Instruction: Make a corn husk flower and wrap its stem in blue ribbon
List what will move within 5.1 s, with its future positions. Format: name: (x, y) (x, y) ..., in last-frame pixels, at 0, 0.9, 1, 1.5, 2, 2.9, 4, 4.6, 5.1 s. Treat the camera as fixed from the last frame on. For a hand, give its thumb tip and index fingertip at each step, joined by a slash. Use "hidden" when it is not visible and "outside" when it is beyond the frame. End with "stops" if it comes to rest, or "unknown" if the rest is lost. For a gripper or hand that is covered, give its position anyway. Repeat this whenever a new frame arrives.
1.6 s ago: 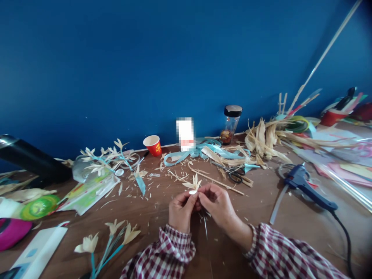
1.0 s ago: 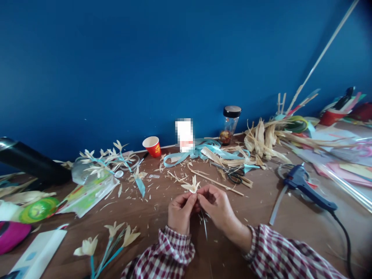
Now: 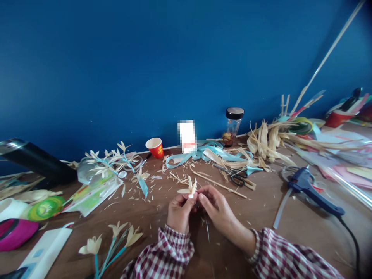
cream corn husk flower: (191, 189) (191, 187) (193, 188) (176, 183) (194, 192) (180, 183) (195, 192) (201, 196) (200, 195)
left hand: (197, 195)/(196, 196) (196, 194)/(198, 200) (198, 195)/(199, 201) (182, 188)/(185, 191) (199, 197)/(200, 202) (187, 188)/(188, 192) (193, 197)/(196, 198) (199, 200)/(203, 203) (199, 200)/(203, 204)
right hand: (200, 194)/(199, 195) (217, 178)/(221, 196) (223, 174)/(222, 188) (259, 156)/(258, 169) (198, 225)/(192, 184) (250, 178)/(237, 162) (206, 191)/(204, 199) (204, 194)/(209, 203) (203, 194)/(205, 202)

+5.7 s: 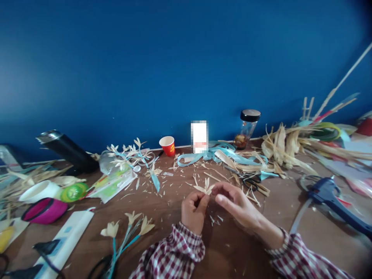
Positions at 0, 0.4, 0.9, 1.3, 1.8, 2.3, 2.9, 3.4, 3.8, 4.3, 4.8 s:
cream corn husk flower: (206, 188) (209, 192) (210, 193) (212, 190) (211, 190) (209, 187) (210, 189) (216, 184) (212, 186) (210, 187) (211, 189)
left hand: (208, 195)/(209, 202) (209, 199)/(211, 201) (208, 200)/(212, 205) (210, 199)/(214, 203) (208, 200)/(212, 208) (210, 200)/(214, 201) (209, 202)/(216, 204) (205, 191)/(210, 194) (214, 198)/(214, 198) (214, 197)/(213, 201) (213, 198)/(210, 205)
right hand: (214, 195)/(210, 192) (209, 200)/(211, 201) (209, 200)/(214, 204) (211, 197)/(214, 199) (210, 196)/(215, 203) (211, 195)/(213, 199) (210, 195)/(216, 202) (215, 189)/(216, 196) (212, 192)/(214, 199) stops

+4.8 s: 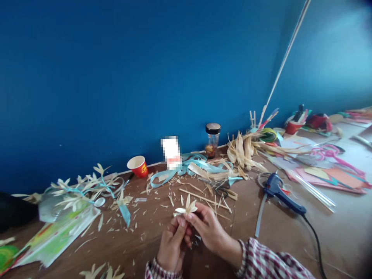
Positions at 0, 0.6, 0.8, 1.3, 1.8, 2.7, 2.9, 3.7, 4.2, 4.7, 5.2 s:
cream corn husk flower: (187, 208) (184, 216) (174, 228) (160, 272) (158, 241) (157, 199) stops
short blue ribbon strip: (124, 212) (124, 212) (124, 212) (124, 212) (134, 215) (161, 221) stops
left hand: (188, 220)/(186, 227) (182, 221)/(183, 221) (164, 235)/(167, 241) outside unknown
right hand: (187, 214)/(187, 219) (184, 220)/(182, 211) (181, 240)/(172, 226) (136, 220)/(129, 223) unknown

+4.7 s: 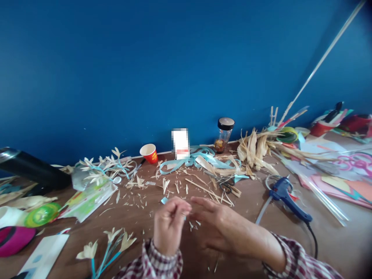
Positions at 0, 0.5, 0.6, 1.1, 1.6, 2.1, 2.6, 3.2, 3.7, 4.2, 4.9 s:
right hand: (205, 243)/(190, 215) (235, 221)/(219, 202) (229, 224)/(211, 206) (230, 192)/(223, 179) (213, 178)/(214, 185) (217, 170)/(222, 177) (203, 186)/(197, 177) (185, 207)/(182, 206) (178, 198)/(177, 201) (230, 155)/(236, 161) (178, 208)/(178, 205)

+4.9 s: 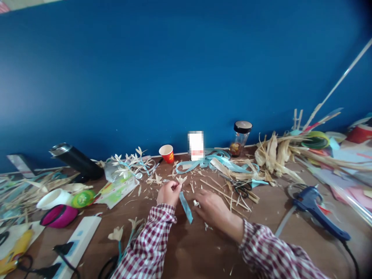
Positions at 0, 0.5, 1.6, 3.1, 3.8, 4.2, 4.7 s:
cream corn husk flower: (181, 181) (167, 184) (203, 193) (205, 195) (204, 194) (204, 193) (199, 192)
short blue ribbon strip: (186, 207) hidden (220, 208) (215, 212) (212, 208) stops
left hand: (181, 184)/(180, 186) (174, 189)/(172, 188) (204, 202)/(200, 196) (207, 203)/(204, 200) (208, 203)/(205, 200) (207, 202)/(206, 199) (203, 199)/(202, 198)

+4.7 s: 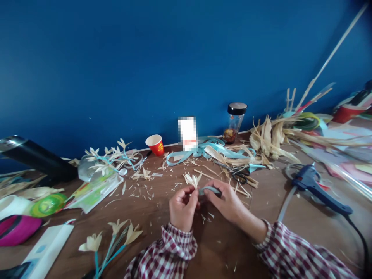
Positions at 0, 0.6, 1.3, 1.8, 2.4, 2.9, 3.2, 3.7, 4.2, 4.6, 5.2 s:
cream corn husk flower: (193, 181) (199, 181) (182, 177) (202, 183) (201, 183) (200, 183) (200, 183) (198, 184) (200, 181) (199, 183) (198, 184)
short blue ribbon strip: (210, 189) (213, 187) (222, 175) (213, 188) stops
left hand: (198, 189)/(196, 189) (204, 192)/(195, 184) (192, 187)/(186, 184) (204, 193)/(197, 185) (203, 193)/(200, 189) (202, 194)/(200, 192) (203, 194)/(201, 192) (202, 193)/(201, 194) (198, 189)/(201, 191) (201, 191)/(200, 194) (200, 192)/(200, 193)
right hand: (206, 190)/(205, 194) (207, 188)/(206, 188) (218, 176)/(218, 174) (205, 188)/(206, 190) stops

